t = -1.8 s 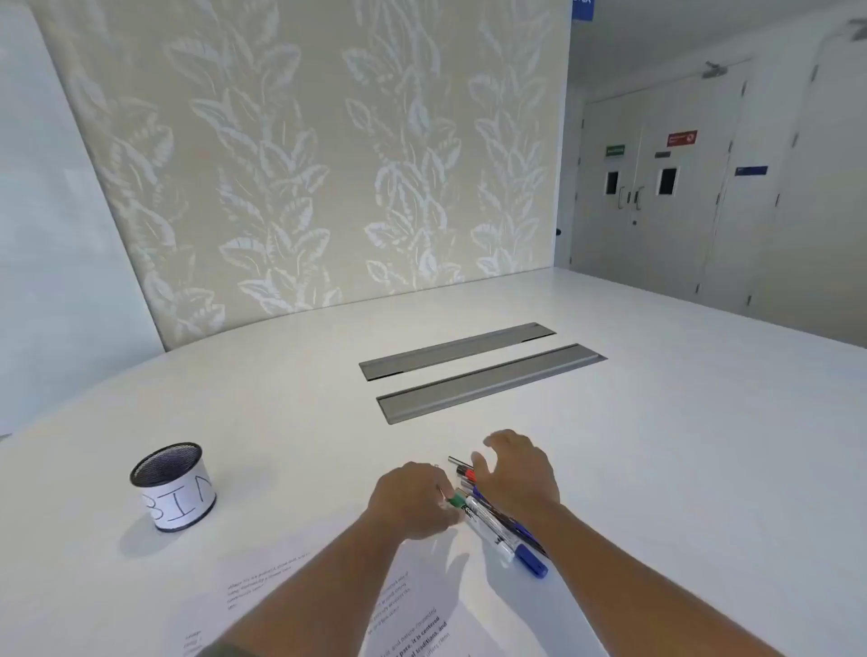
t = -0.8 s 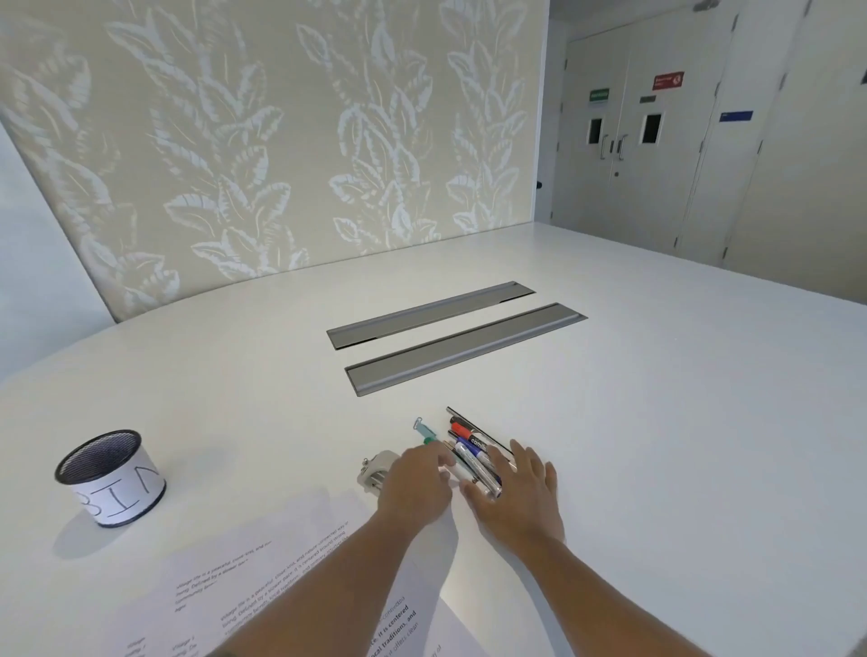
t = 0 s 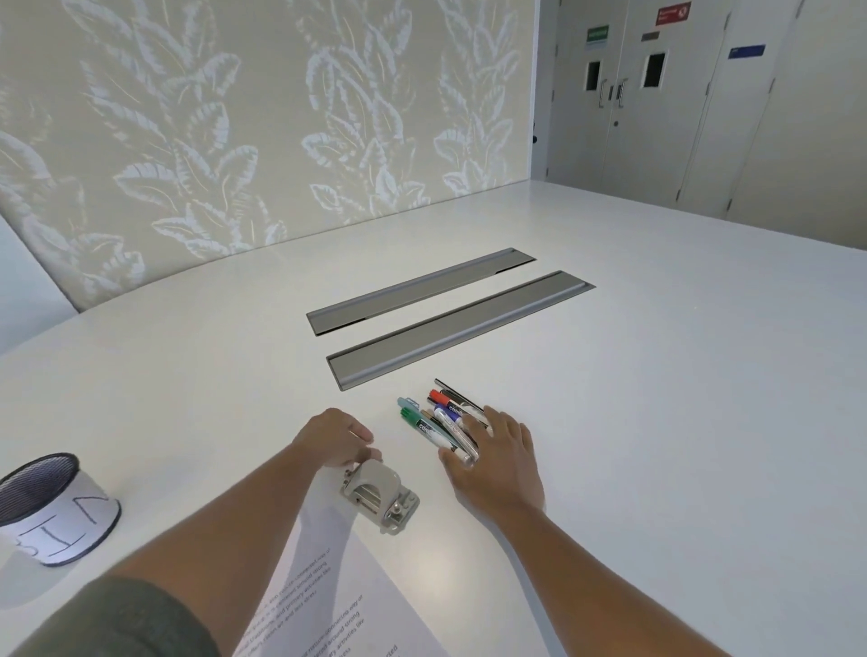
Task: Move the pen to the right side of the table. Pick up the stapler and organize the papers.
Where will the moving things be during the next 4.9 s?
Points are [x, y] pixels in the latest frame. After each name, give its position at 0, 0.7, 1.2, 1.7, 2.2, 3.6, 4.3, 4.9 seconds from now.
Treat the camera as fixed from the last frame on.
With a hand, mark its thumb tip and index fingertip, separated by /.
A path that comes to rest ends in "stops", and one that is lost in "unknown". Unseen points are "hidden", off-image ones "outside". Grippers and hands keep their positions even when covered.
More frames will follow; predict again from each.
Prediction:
bunch of pens and markers: [447, 423] [441, 409] [464, 382] [463, 376] [459, 376] [477, 388] stops
grey metal hole punch (stapler): [379, 496] [379, 496] [379, 496] [379, 496] [379, 496] [368, 497] [271, 452] [250, 462]
left hand: [381, 459]/[370, 447] [422, 421]/[406, 391] [447, 389]/[436, 364] [433, 371]/[429, 374] [416, 384]/[413, 383] [352, 481]/[354, 471] [260, 461]/[258, 465] [249, 466]/[244, 472]
right hand: [448, 447]/[463, 421] [441, 428]/[458, 407] [459, 402]/[474, 387] [457, 395]/[475, 378] [453, 401]/[477, 378] [380, 476]/[381, 459] [304, 429]/[299, 421] [317, 454]/[307, 445]

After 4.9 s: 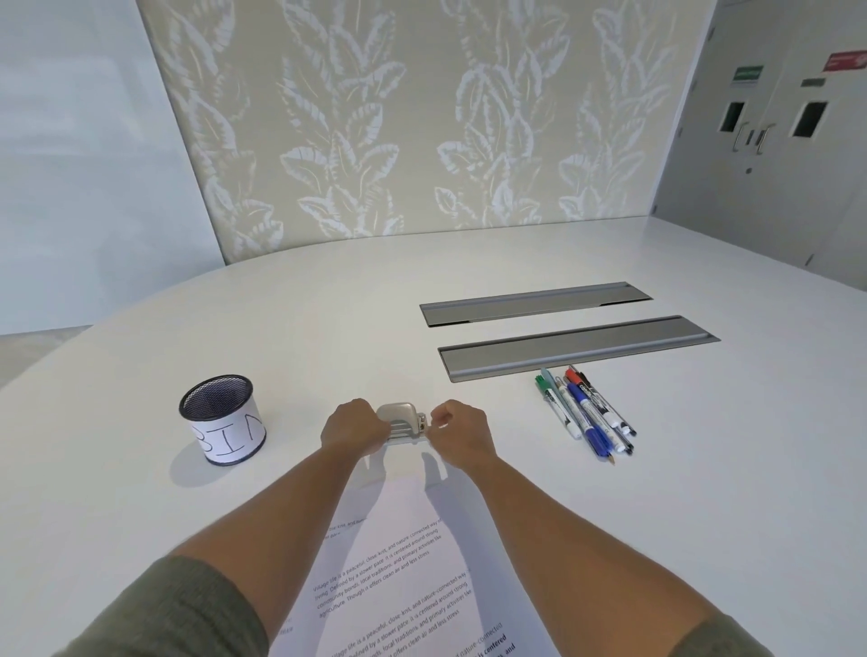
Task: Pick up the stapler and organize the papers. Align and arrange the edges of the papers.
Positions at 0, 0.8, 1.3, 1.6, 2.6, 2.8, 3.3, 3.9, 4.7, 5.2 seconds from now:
grey metal hole punch (stapler): [400, 423] [391, 459] [391, 459] [391, 459] [391, 459] [391, 459] hidden hidden hidden hidden
stack of printed papers: [400, 582] [378, 588] [379, 585] [375, 581] [394, 558] [388, 544] [390, 530] [388, 522] [375, 473] [375, 372]
left hand: [375, 427]/[370, 431] [327, 530]/[297, 478] [294, 577]/[268, 498] [298, 572]/[262, 497] [269, 529]/[245, 563] [273, 523]/[268, 545] [253, 528]/[222, 516] [263, 554]/[244, 574] [299, 426]/[318, 434] [304, 363]/[297, 351]
right hand: [435, 433]/[429, 423] [423, 562]/[453, 494] [420, 560]/[457, 504] [424, 562]/[460, 503] [445, 494]/[452, 495] [438, 479]/[444, 479] [446, 475]/[449, 472] [443, 472]/[450, 456] [432, 434]/[436, 408] [440, 345]/[457, 312]

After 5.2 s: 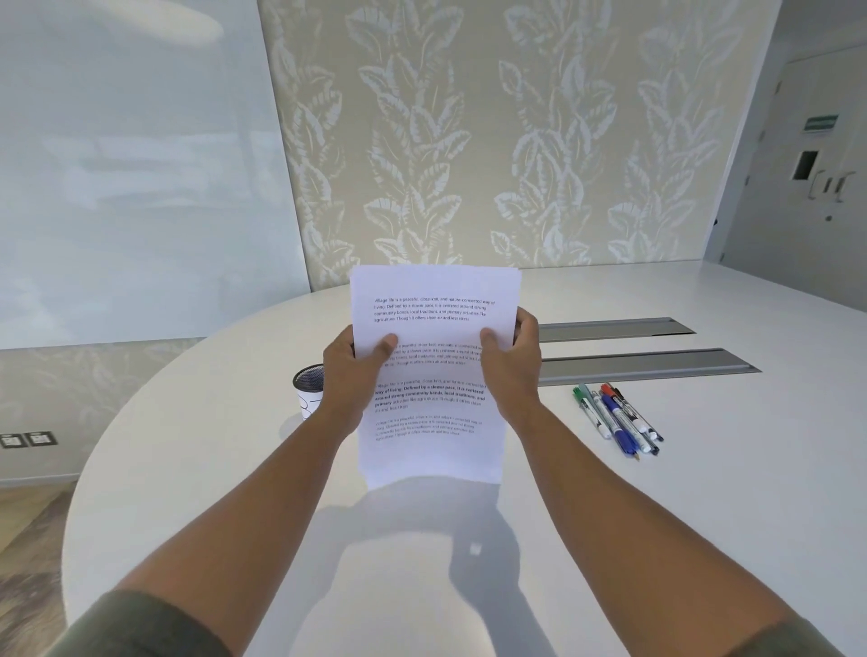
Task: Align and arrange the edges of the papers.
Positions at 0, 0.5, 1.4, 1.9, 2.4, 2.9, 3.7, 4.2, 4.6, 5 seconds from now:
stack of printed papers: [433, 375] [433, 392] [456, 369] [468, 342] [446, 363] [442, 376] [445, 414] [443, 414] [433, 387] [437, 375]
left hand: [395, 339]/[389, 332] [409, 389]/[405, 376] [402, 406]/[399, 399] [421, 393]/[417, 383] [380, 392]/[379, 378] [372, 392]/[371, 382] [382, 419]/[377, 410] [380, 430]/[375, 418] [375, 416]/[369, 404] [389, 407]/[385, 396]
right hand: [489, 334]/[502, 311] [480, 387]/[488, 375] [499, 395]/[504, 384] [487, 398]/[497, 379] [521, 394]/[534, 384] [512, 405]/[523, 397] [516, 448]/[518, 427] [526, 455]/[529, 450] [519, 402]/[531, 398] [505, 399]/[519, 391]

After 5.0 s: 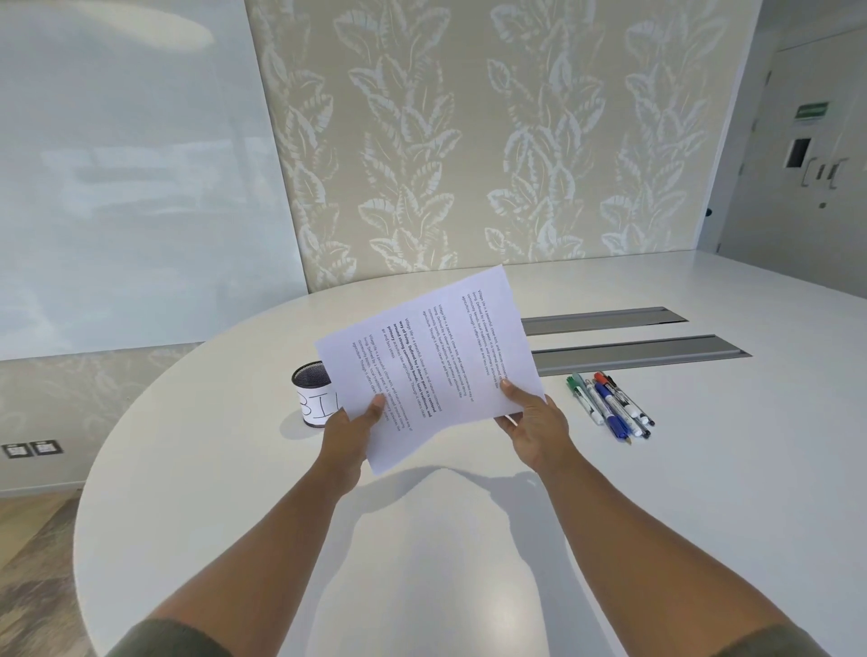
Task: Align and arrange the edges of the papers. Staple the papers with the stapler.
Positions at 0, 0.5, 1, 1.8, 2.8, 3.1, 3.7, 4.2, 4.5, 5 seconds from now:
grey metal hole punch (stapler): hidden hidden hidden hidden [452, 405] [454, 405] [446, 412] [439, 406] [432, 408] [416, 421]
stack of printed papers: [431, 366] [449, 361] [460, 377] [502, 417] [533, 423] [534, 423] [530, 422] [508, 419] [495, 425] [482, 431]
left hand: [385, 399]/[381, 388] [401, 398]/[400, 388] [389, 400]/[384, 395] [440, 416]/[439, 409] [438, 395]/[438, 386] [440, 391]/[443, 393] [433, 400]/[426, 411] [427, 397]/[415, 405] [426, 396]/[418, 403] [408, 413]/[403, 419]
right hand: [497, 387]/[511, 379] [484, 403]/[491, 385] [504, 405]/[505, 382] [554, 412]/[549, 398] [586, 431]/[577, 420] [587, 432]/[579, 422] [584, 430]/[575, 419] [561, 422]/[555, 413] [549, 426]/[542, 416] [533, 429]/[527, 421]

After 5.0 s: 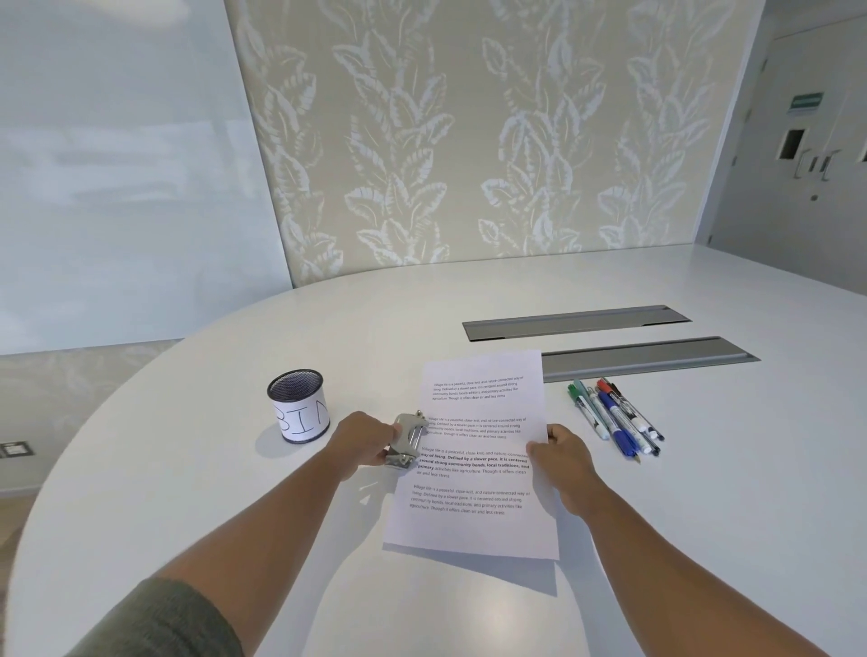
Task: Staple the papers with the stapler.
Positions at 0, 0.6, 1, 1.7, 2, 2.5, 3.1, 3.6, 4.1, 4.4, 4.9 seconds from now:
grey metal hole punch (stapler): [405, 440] [392, 470] [392, 483] [397, 488] [398, 490] [399, 490] [403, 515] [404, 491] stops
stack of printed papers: [478, 451] [465, 472] [466, 490] [464, 499] [462, 499] [464, 499] [468, 525] [466, 497] stops
left hand: [397, 431]/[391, 438] [384, 466]/[380, 470] [380, 481]/[384, 484] [394, 476]/[387, 488] [398, 469]/[388, 487] [398, 477]/[389, 487] [405, 503]/[385, 517] [408, 483]/[368, 485] [409, 485]/[369, 497] [404, 478]/[373, 481] [396, 458]/[379, 487]
right hand: [535, 449]/[528, 439] [525, 467]/[515, 457] [518, 475]/[514, 474] [515, 455]/[536, 449] [476, 472]/[495, 452] [475, 484]/[485, 468] [479, 510]/[489, 492] [475, 484]/[486, 466] [474, 484]/[486, 466] [475, 484]/[486, 467] [483, 477]/[498, 459]

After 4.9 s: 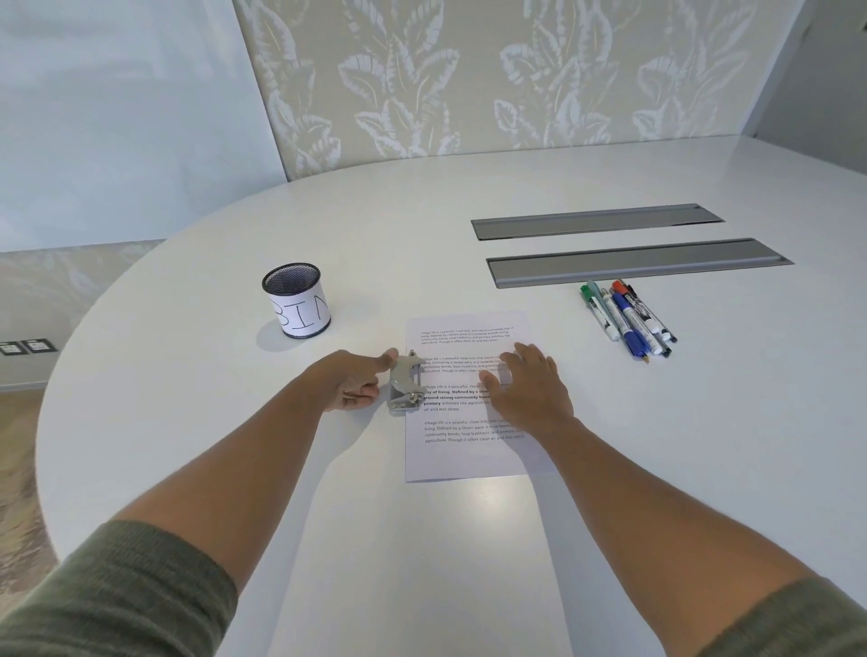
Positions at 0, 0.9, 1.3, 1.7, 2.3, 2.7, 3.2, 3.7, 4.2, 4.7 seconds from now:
stack of printed papers: [470, 393] [478, 393] [488, 394] [480, 394] [478, 393] [478, 394] [479, 395] [479, 393] [483, 397] [503, 401]
left hand: [398, 352]/[381, 379] [408, 428]/[406, 425] [424, 419]/[416, 427] [416, 369]/[396, 405] [411, 376]/[402, 389] [407, 385]/[389, 396] [410, 382]/[390, 403] [401, 358]/[395, 398] [401, 438]/[417, 429] [445, 433]/[437, 427]
right hand: [487, 372]/[503, 357] [501, 385]/[517, 373] [511, 387]/[527, 375] [503, 389]/[517, 377] [501, 389]/[516, 375] [502, 390]/[518, 375] [501, 391]/[516, 376] [501, 392]/[516, 379] [503, 393]/[518, 380] [525, 394]/[539, 384]

